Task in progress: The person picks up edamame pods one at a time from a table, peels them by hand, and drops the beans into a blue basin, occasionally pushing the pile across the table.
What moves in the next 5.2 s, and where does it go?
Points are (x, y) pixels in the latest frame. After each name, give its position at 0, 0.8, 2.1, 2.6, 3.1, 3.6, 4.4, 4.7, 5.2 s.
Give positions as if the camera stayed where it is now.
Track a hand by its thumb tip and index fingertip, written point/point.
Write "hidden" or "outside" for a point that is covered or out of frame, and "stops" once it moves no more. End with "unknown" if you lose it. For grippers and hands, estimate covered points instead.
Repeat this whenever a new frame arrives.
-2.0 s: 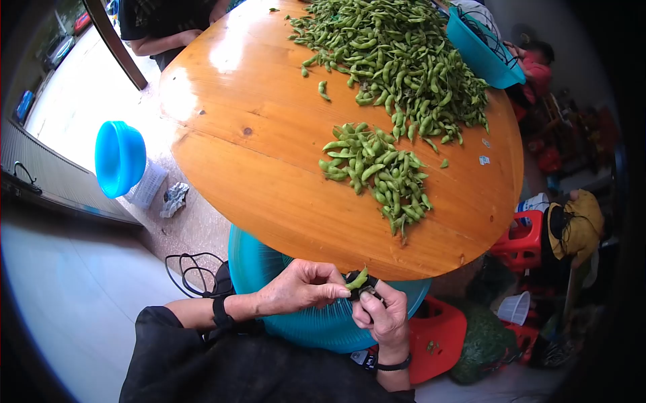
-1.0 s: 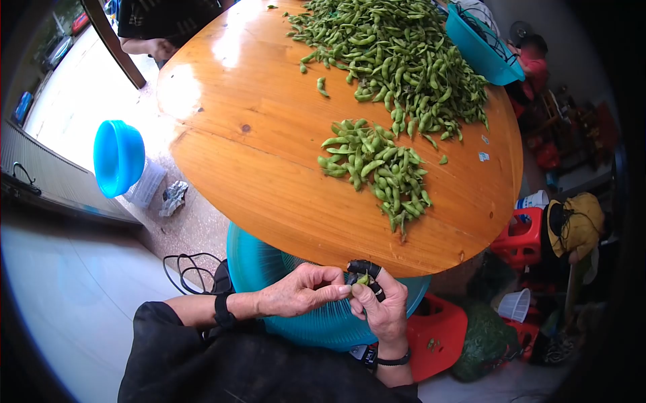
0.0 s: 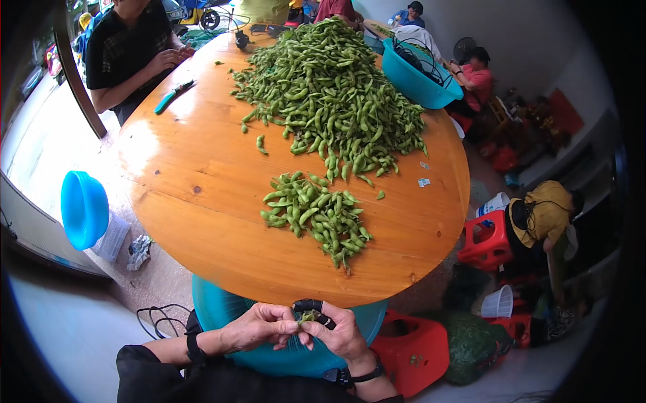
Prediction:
green edamame pod: hidden hidden hidden hidden (302, 297) (308, 308) (305, 310) (300, 314) (314, 316)
left hand: (295, 322)/(290, 335) (297, 323)/(302, 328) (310, 277)/(337, 257) (300, 265)/(303, 252) (293, 304)/(292, 300) (292, 311)/(294, 310) (302, 317)/(311, 302) (301, 322)/(317, 306) (311, 325)/(314, 318)
right hand: (304, 323)/(297, 310) (311, 316)/(305, 303) (398, 306)/(405, 298) (339, 315)/(333, 304) (313, 308)/(300, 292) (318, 312)/(306, 299) (312, 318)/(310, 311) (308, 324)/(312, 319) (326, 319)/(323, 305)

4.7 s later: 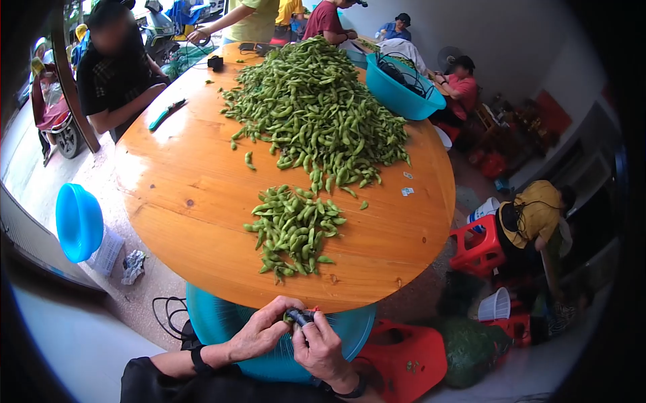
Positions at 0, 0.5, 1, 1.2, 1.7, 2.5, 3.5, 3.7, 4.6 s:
green edamame pod: (289, 317) (302, 319) (297, 314) (297, 318) (299, 322) (298, 328) (297, 331) (297, 327) (322, 327)
left hand: (289, 325)/(304, 310) (299, 327)/(302, 321) (295, 322)/(286, 322) (294, 325)/(288, 326) (298, 327)/(291, 327) (297, 337)/(286, 337) (287, 337)/(268, 344) (291, 334)/(279, 342) (284, 327)/(278, 340)
right hand: (296, 327)/(300, 322) (313, 321)/(309, 308) (306, 324)/(292, 313) (305, 322)/(294, 314) (307, 330)/(295, 315) (299, 325)/(297, 306) (299, 336)/(291, 322) (297, 330)/(296, 311) (324, 332)/(319, 316)

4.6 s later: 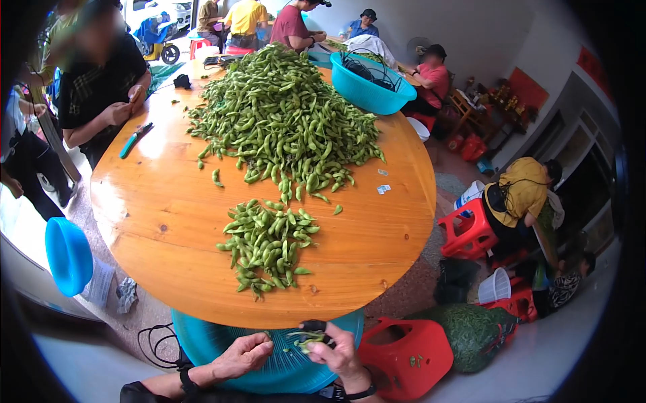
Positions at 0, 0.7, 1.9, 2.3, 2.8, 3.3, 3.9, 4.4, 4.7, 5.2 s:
green edamame pod: hidden hidden (281, 316) (279, 323) (285, 340) (280, 341) (283, 309) (293, 316) (290, 325) (284, 329)
left hand: (270, 343)/(267, 356) (284, 351)/(292, 358) (274, 322)/(271, 314) (276, 331)/(275, 327) (281, 344)/(280, 342) (277, 337)/(276, 338) (274, 312)/(273, 311) (284, 322)/(280, 317) (277, 324)/(276, 315) (274, 330)/(273, 319)
right hand: (309, 344)/(303, 328) (341, 335)/(350, 319) (290, 326)/(282, 310) (289, 335)/(280, 323) (295, 343)/(283, 335) (290, 339)/(286, 327) (352, 296)/(351, 282) (301, 325)/(288, 315) (297, 331)/(284, 318) (286, 335)/(282, 330)

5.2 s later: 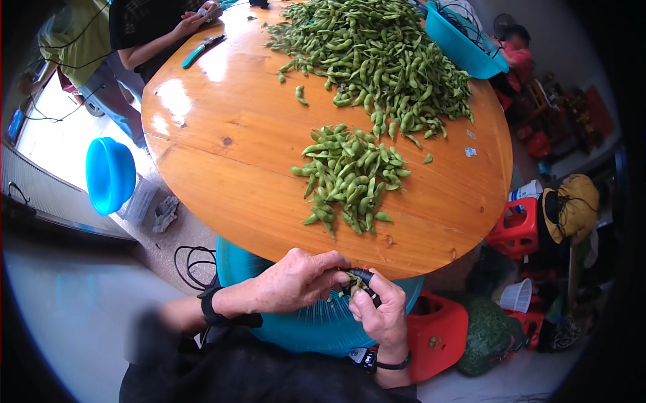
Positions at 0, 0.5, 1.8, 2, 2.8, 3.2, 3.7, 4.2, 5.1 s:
green edamame pod: hidden hidden hidden hidden hidden hidden (339, 214) (355, 250) (347, 274)
left hand: (343, 283)/(344, 269) (336, 280)/(356, 263) (327, 281)/(339, 266) unknown
right hand: (352, 290)/(348, 283) (350, 289)/(352, 279) (440, 293)/(428, 264) (410, 281)/(397, 258) (406, 277)/(394, 261) (390, 274)/(381, 261) (380, 272)/(372, 255) (359, 266)/(346, 263) (352, 283)/(345, 274)

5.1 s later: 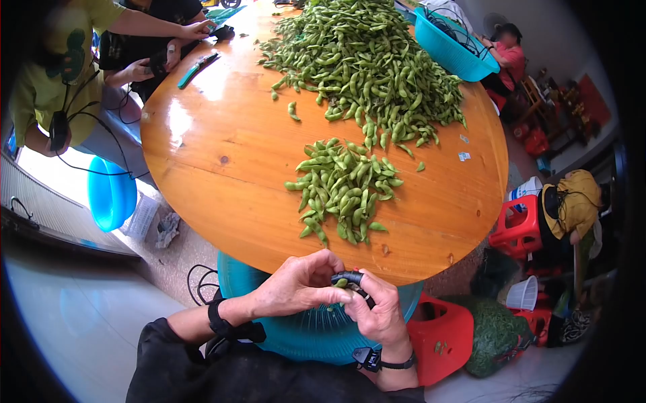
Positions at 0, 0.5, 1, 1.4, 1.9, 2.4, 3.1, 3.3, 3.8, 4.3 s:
green edamame pod: (342, 283) (337, 284) (341, 273) (339, 278) (450, 277) hidden hidden hidden hidden hidden
green edamame pod: hidden hidden hidden hidden hidden (348, 259) (348, 300) (351, 294) (345, 296) (346, 289)
left hand: (346, 293)/(344, 276) (331, 291)/(340, 273) (334, 274)/(357, 268) (336, 283)/(353, 272) (319, 290)/(340, 272) (333, 264)/(339, 254) (335, 301)/(341, 308) (341, 299)/(348, 304) (333, 297)/(341, 297) (339, 296)/(343, 280)
right hand: (348, 292)/(341, 283) (346, 294)/(344, 284) (346, 287)/(348, 277) (347, 288)/(349, 279) (453, 290)/(452, 288) (373, 287)/(369, 266) (361, 303)/(350, 285) (361, 302)/(351, 287) (356, 303)/(346, 288) (352, 300)/(351, 289)

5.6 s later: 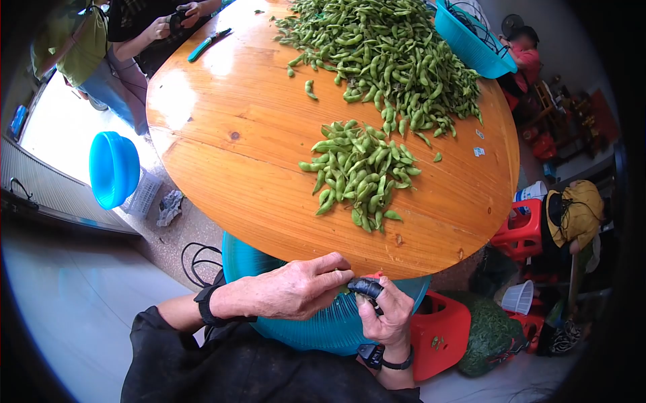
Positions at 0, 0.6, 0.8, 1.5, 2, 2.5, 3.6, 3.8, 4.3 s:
green edamame pod: (344, 289) (361, 280) (364, 274) (367, 289) (371, 285) (362, 288) (352, 289) (357, 293) hidden
left hand: (331, 294)/(354, 276) (344, 291)/(340, 292) (350, 287)/(342, 292) (345, 293)/(345, 308) (354, 297)/(350, 311) (349, 307)/(345, 310) (347, 294)/(355, 305) (339, 301)/(360, 298) (322, 212)/(321, 202)
right hand: (359, 296)/(362, 284) (379, 284)/(372, 267) (369, 289)/(355, 273) (359, 297)/(354, 287) (368, 286)/(367, 262) (355, 295)/(356, 272) (355, 292)/(358, 273) (360, 295)/(364, 275) (463, 288)/(471, 276)

